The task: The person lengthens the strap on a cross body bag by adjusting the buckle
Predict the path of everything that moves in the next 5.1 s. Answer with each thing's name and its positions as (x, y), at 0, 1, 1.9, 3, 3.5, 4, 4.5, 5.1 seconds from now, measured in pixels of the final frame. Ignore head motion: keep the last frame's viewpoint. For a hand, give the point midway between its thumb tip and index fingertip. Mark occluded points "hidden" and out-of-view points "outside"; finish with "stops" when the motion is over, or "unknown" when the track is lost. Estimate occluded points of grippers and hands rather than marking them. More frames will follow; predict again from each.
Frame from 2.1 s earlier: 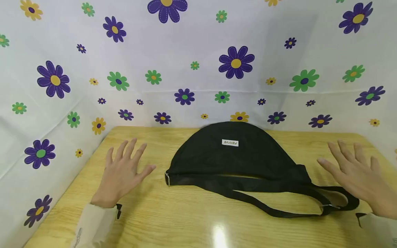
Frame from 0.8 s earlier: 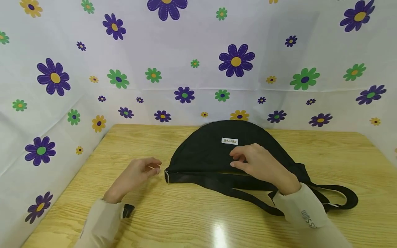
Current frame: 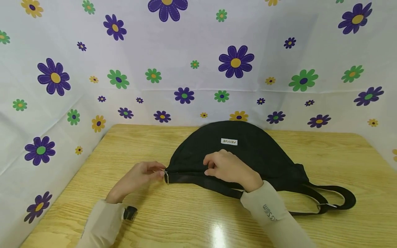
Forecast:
left hand: (167, 169) (169, 168) (172, 166) (173, 164) (176, 162) stops
right hand: (206, 168) (196, 170) (190, 172) (193, 166) (191, 164) (187, 163) (180, 164) (179, 164)

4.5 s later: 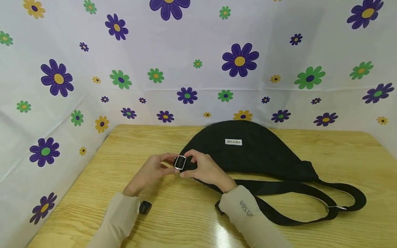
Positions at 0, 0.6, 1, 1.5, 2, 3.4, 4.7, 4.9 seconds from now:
left hand: (181, 162) (182, 163) (184, 165) (184, 165) (185, 165) (187, 165) (185, 169) (186, 168)
right hand: (183, 165) (183, 165) (186, 165) (191, 166) (192, 167) (195, 173) (200, 174) (198, 174)

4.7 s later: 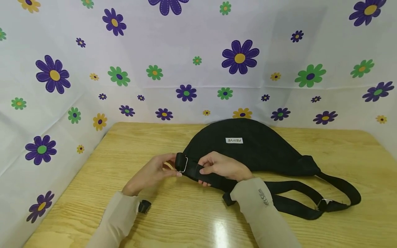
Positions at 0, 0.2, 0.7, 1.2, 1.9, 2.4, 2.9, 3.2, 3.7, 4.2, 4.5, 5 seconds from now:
right hand: (199, 173) (198, 172) (191, 167) (191, 166) (185, 163) (184, 163) (185, 164) (186, 165) (196, 163) (209, 164) (217, 168) (216, 167)

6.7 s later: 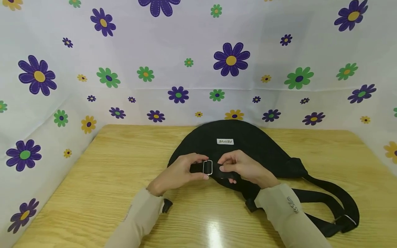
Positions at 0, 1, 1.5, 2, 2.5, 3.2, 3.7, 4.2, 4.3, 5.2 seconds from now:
right hand: (220, 167) (214, 166) (222, 172) (214, 168) (213, 167) (219, 169) (212, 166) (209, 163) (208, 163) (216, 163)

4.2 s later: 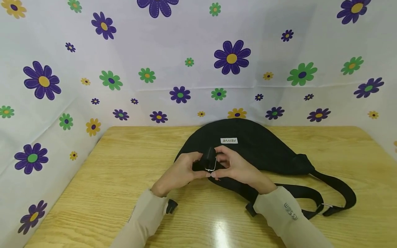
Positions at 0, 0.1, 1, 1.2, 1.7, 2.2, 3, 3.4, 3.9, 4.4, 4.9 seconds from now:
left hand: (212, 167) (212, 167) (209, 169) (214, 168) (214, 168) (211, 164) (209, 164) (208, 165) (205, 166) (203, 169) (196, 167)
right hand: (212, 162) (210, 163) (219, 163) (217, 160) (215, 156) (209, 159) (214, 162) (219, 164) (223, 166) (228, 169) (233, 171)

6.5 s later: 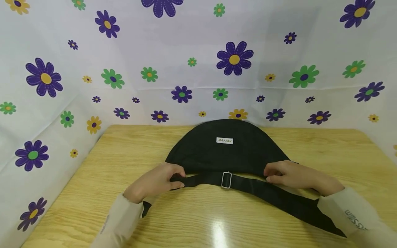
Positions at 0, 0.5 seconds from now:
right hand: (263, 178) (299, 187)

